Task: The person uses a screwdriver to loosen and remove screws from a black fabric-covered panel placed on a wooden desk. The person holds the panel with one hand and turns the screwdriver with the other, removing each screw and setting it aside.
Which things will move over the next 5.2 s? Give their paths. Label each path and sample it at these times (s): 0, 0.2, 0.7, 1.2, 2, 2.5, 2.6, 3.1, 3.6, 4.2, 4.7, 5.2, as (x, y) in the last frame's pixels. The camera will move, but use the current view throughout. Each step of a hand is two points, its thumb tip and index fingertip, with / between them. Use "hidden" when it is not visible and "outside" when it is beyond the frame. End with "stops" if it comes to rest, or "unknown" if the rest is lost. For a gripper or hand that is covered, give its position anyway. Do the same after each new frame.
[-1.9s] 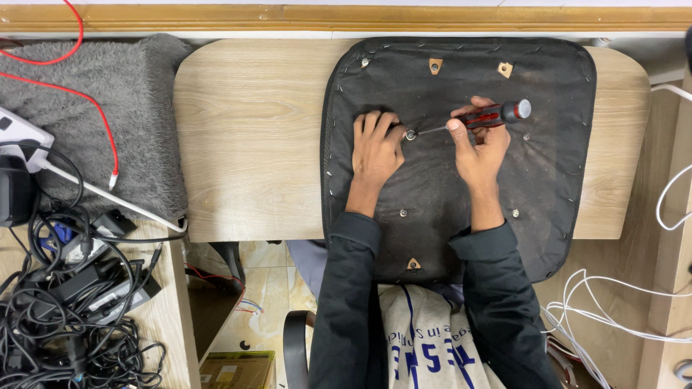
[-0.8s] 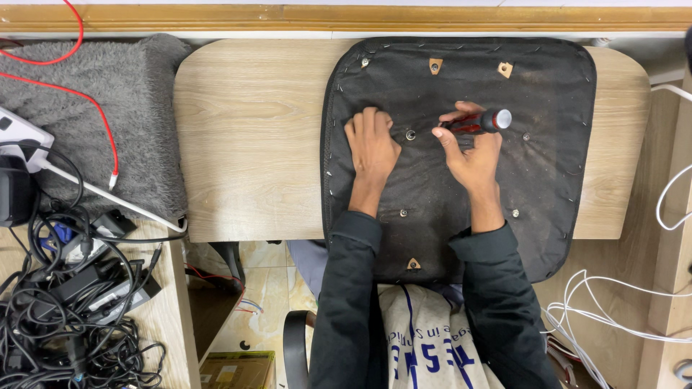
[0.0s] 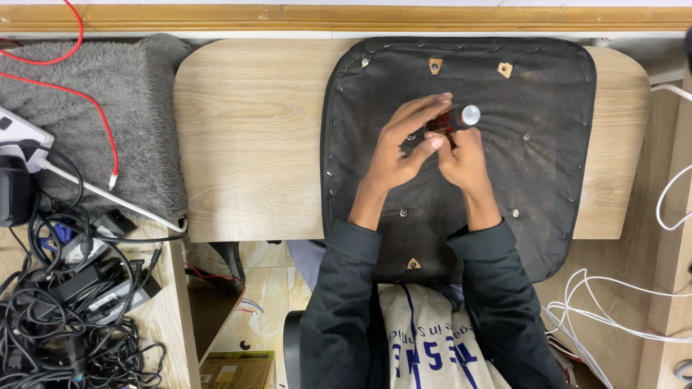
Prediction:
red and black screwdriver: (446, 122) (439, 119) (453, 123) (467, 116) (474, 119) (478, 130) (475, 127) (476, 126) (478, 123) (477, 133) (481, 130) (476, 135)
left hand: (439, 140)/(442, 107) (443, 127)/(438, 105) (427, 129)/(428, 118) (426, 132)/(425, 125) (429, 133)/(421, 130) (425, 135)/(420, 130) (426, 135)/(419, 130) (423, 135)/(420, 129) (418, 134)/(422, 128) stops
right hand: (430, 131)/(428, 124) (425, 133)/(429, 132) (436, 136)/(446, 114) (446, 135)/(471, 100) (458, 130)/(470, 108) (458, 138)/(478, 107) (456, 137)/(479, 109) (451, 137)/(473, 113) (451, 134)/(472, 109) (447, 141)/(469, 113) (449, 139)/(474, 109) (451, 143)/(478, 110)

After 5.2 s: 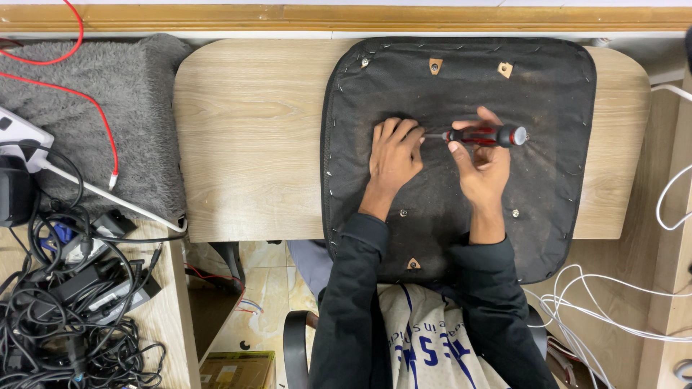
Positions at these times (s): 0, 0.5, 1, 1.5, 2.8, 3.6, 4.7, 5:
right hand: (451, 143)/(478, 110) (450, 139)/(474, 111) (445, 140)/(471, 111) (441, 139)/(463, 113) (448, 137)/(471, 107) (444, 134)/(464, 110) (442, 138)/(462, 111) (447, 133)/(468, 106)

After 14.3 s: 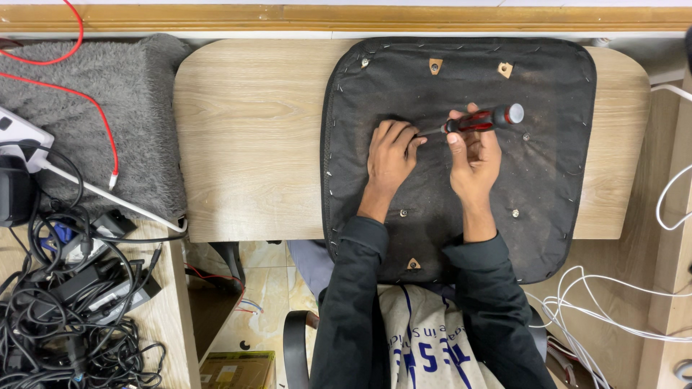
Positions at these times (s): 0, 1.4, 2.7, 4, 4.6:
red and black screwdriver: (474, 122) (477, 128) (478, 136) (475, 121) (480, 121)
right hand: (449, 134)/(468, 109) (440, 135)/(454, 116) (442, 135)/(470, 107) (450, 133)/(472, 105) (453, 134)/(476, 105)

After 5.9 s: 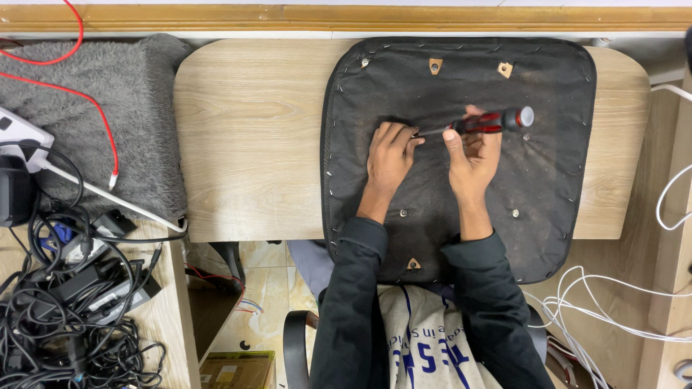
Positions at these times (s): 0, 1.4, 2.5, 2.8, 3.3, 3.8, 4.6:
right hand: (445, 132)/(472, 106) (450, 135)/(479, 105) (452, 135)/(479, 106) (446, 135)/(471, 111) (450, 134)/(478, 106) (448, 136)/(478, 110) (455, 134)/(494, 101)

